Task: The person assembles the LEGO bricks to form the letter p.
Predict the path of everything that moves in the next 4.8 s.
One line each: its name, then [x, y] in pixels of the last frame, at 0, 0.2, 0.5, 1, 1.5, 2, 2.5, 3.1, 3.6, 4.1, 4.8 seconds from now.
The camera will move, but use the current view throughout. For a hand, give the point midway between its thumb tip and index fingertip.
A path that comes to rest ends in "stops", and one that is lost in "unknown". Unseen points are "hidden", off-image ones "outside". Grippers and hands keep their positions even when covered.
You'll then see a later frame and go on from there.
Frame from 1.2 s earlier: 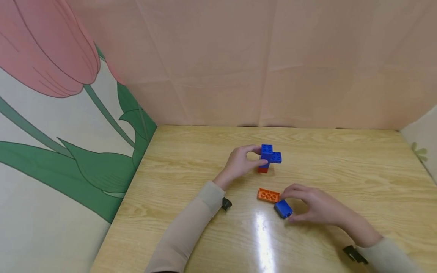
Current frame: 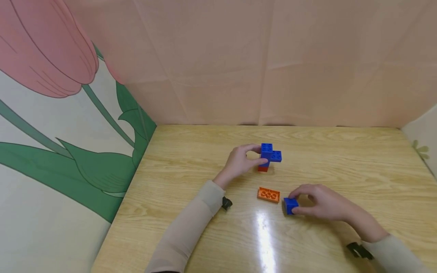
small blue square LEGO brick: [291, 206] [291, 204] [290, 203] [290, 199] [290, 199] [290, 197] [289, 177] [288, 154] [285, 151] stops
right hand: [299, 206] [299, 204] [298, 201] [298, 195] [298, 198] [299, 198] [299, 177] [297, 155] [294, 152] stops

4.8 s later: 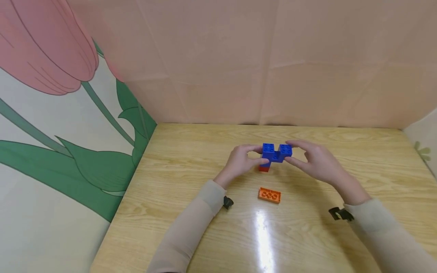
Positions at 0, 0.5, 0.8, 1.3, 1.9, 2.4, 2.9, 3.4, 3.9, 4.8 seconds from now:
long orange LEGO brick: [269, 196] [269, 196] [269, 196] [269, 196] [270, 199] [273, 202] [274, 203] [274, 203] [276, 199] [278, 164]
right hand: [294, 151] [304, 168] [294, 184] [283, 199] [284, 200] [286, 203] [285, 204] [283, 204] [287, 202] [292, 169]

